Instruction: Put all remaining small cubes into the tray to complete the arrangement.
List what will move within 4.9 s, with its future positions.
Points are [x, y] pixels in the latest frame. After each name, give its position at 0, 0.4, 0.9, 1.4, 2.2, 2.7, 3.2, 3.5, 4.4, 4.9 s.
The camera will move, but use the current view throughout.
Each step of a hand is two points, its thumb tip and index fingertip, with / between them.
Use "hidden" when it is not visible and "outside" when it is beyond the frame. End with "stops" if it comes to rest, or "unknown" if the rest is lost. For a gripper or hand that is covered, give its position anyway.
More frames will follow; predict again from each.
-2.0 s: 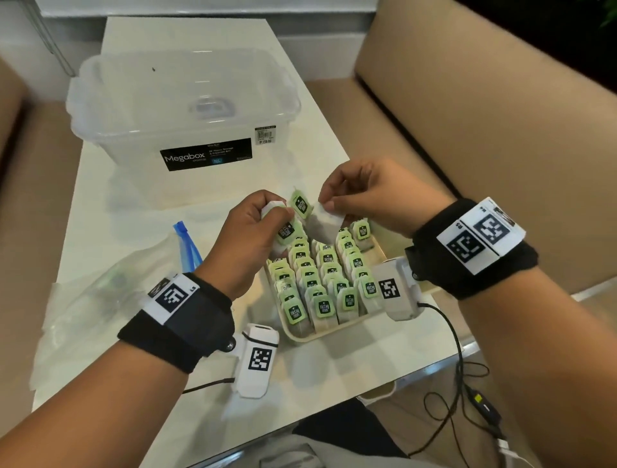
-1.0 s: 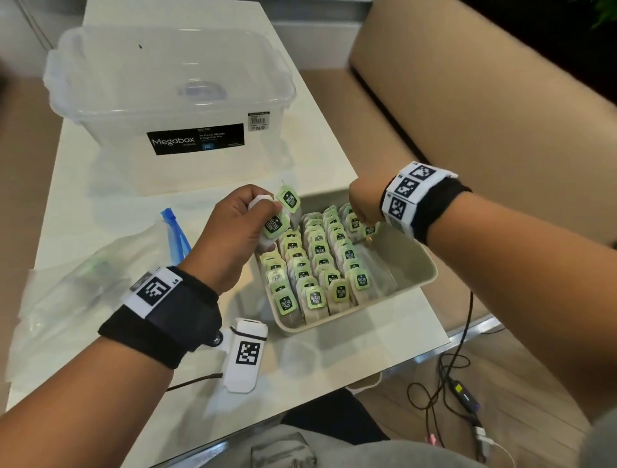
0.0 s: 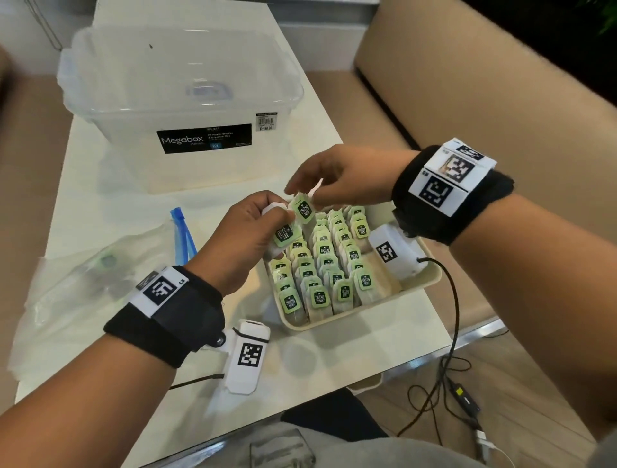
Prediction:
small green-tagged white packet: [303, 209] [342, 219] [375, 244] [369, 244] [369, 244] hidden hidden hidden hidden hidden
small green-tagged white packet: [282, 232] [291, 228] [293, 231] [293, 232] [315, 215] [382, 249] [372, 246] [373, 250] [373, 250] hidden
small green-tagged white packet: hidden hidden hidden hidden hidden [295, 219] [289, 217] [291, 220] [356, 229] [381, 258]
left hand: [289, 211]/[289, 216] [295, 210]/[298, 216] [296, 211]/[301, 217] [294, 211]/[299, 216] [299, 199]/[305, 208] [296, 202]/[303, 208] [288, 199]/[293, 207] [291, 202]/[295, 214] [260, 207]/[251, 205] [261, 236]/[251, 215]
right hand: [312, 196]/[289, 193] [338, 213]/[335, 203] [382, 238]/[380, 234] [377, 219]/[374, 215] [324, 212]/[326, 201] [385, 247]/[383, 240] [370, 242]/[377, 231] [358, 216]/[362, 211] [362, 222]/[358, 216] [375, 253]/[379, 244]

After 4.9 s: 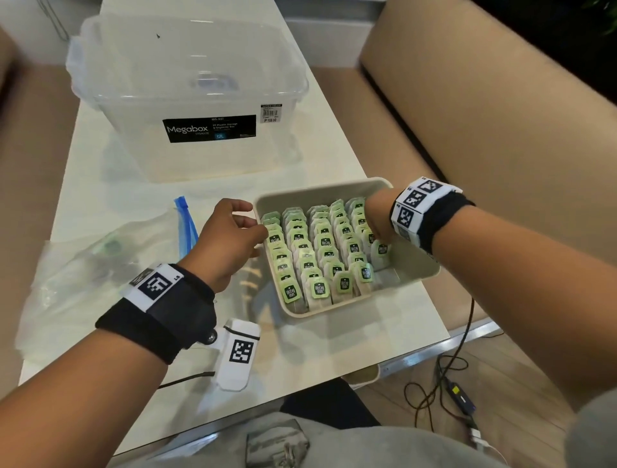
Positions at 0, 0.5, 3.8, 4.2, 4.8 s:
clear zip bag with blue seal: [98, 275] [98, 275] [128, 343] [112, 349] [103, 309]
left hand: [264, 226]/[254, 205] [264, 223]/[251, 205] [99, 311]/[92, 312] [83, 325]/[88, 317] [50, 298]/[35, 296]
right hand: [376, 248]/[380, 239] [372, 231]/[375, 223] unknown

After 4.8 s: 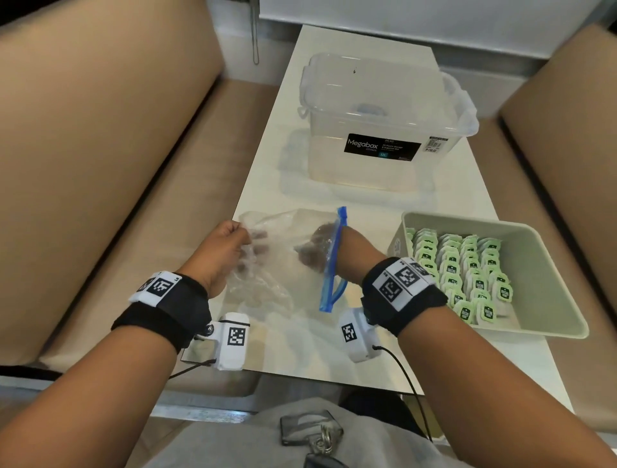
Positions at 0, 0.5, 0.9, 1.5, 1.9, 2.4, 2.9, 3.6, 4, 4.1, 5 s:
clear zip bag with blue seal: [284, 259] [291, 246] [290, 225] stops
small green-tagged white packet: hidden [362, 213] [364, 200] [392, 223] [425, 233] [453, 231] [458, 233] [499, 230] [538, 275] [536, 291] [521, 308]
small green-tagged white packet: hidden hidden hidden hidden hidden [412, 224] [410, 225] [441, 234] [448, 232] [446, 230] [451, 232]
small green-tagged white packet: hidden hidden hidden [354, 246] [382, 251] [397, 249] [405, 251] hidden hidden hidden [442, 255]
left hand: [248, 240]/[245, 235] [264, 228]/[252, 231] [305, 158]/[287, 149] [372, 191]/[387, 213] [410, 225]/[415, 226] [419, 231]/[425, 211] [412, 235]/[426, 223] [470, 245]/[459, 240] [472, 238]/[467, 237] [470, 233]/[468, 236] [452, 233]/[463, 216]
right hand: [305, 250]/[315, 250] [357, 218]/[368, 212] [345, 205]/[360, 197] [361, 253]/[365, 194] [395, 253]/[394, 203] [409, 242]/[425, 214] [457, 218]/[446, 225] [501, 221]/[495, 225] [540, 264]/[538, 264] [534, 280]/[531, 279] [504, 244]/[505, 253]

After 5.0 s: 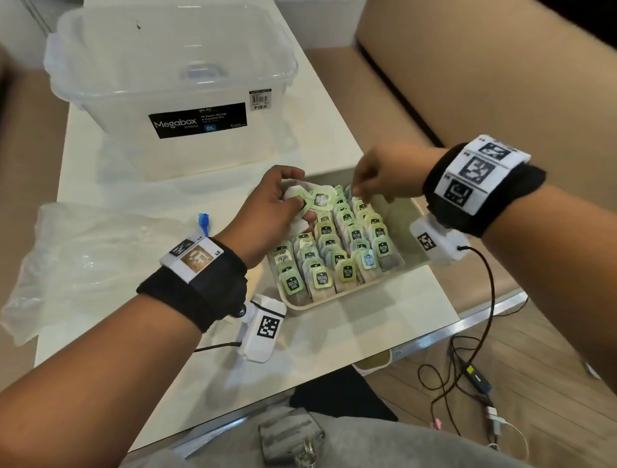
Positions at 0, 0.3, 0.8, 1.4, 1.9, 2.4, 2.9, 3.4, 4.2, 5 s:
small green-tagged white packet: [322, 199] [330, 196] [391, 236] [396, 257] [390, 256] stops
small green-tagged white packet: [299, 199] [308, 198] [303, 205] [304, 205] [314, 204] [322, 188] [322, 175] [314, 173] [309, 272] [296, 287]
small green-tagged white packet: [298, 227] [303, 226] [301, 230] [300, 230] [303, 234] [295, 237] hidden hidden [240, 220] [233, 223]
left hand: [299, 200]/[305, 177] [308, 196]/[307, 172] [300, 203]/[302, 186] [299, 206]/[304, 186] [309, 202]/[309, 184] [322, 214]/[311, 192] [312, 197]/[311, 183] [298, 185]/[294, 169] [246, 185]/[248, 191] [210, 167]/[242, 189]
right hand: [355, 191]/[359, 199] [330, 196]/[337, 196] [387, 223]/[380, 227] [388, 242]/[383, 233] [347, 195]/[344, 198] [331, 177]/[329, 173] [333, 158]/[326, 156] [330, 164]/[326, 162] [319, 258]/[313, 262] [300, 260]/[298, 272]

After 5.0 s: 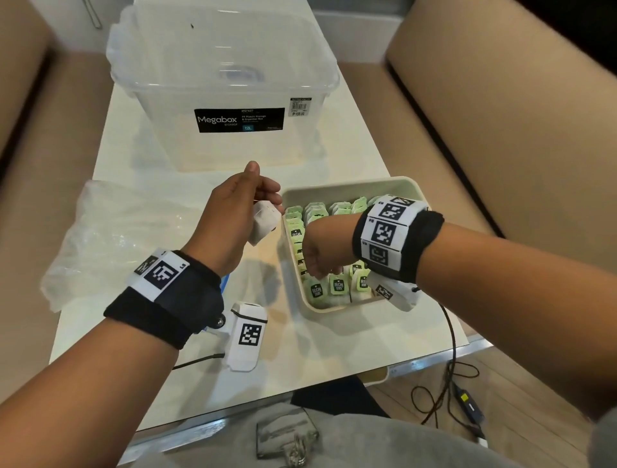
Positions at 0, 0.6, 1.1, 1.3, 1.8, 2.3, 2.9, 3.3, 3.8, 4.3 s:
small green-tagged white packet: [264, 221] [288, 227] [298, 216] [305, 207] [308, 195] [314, 185] [323, 183] [352, 233] [344, 287] [339, 287]
left hand: [251, 165]/[277, 189] [262, 150]/[301, 177] [291, 155]/[289, 152] [295, 166]/[297, 174] [298, 191]/[304, 185] [319, 212]/[322, 195] [324, 202]/[322, 194] [307, 212]/[296, 200] [293, 224]/[279, 200] [295, 224]/[280, 199]
right hand: [321, 265]/[317, 276] [290, 208]/[296, 198] [291, 206]/[302, 193] [303, 197]/[310, 181] [319, 173]/[319, 169] [327, 176]/[313, 151] [329, 174]/[321, 154] [357, 228]/[352, 223] [346, 280]/[341, 279] [340, 272]/[334, 275]

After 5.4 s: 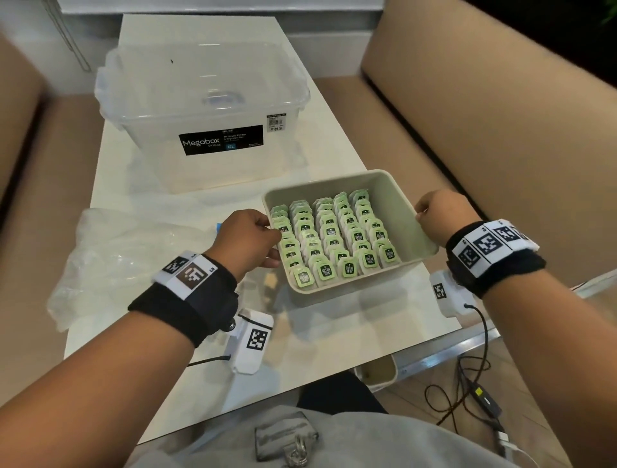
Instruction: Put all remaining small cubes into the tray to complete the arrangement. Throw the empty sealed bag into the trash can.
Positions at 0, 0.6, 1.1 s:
clear zip bag with blue seal: [125, 261] [125, 261] [145, 293]
left hand: [277, 234]/[275, 227] [121, 195]/[107, 182] [100, 273]/[90, 274]
right hand: [422, 214]/[417, 214] [209, 245]/[220, 224] [188, 279]/[216, 283]

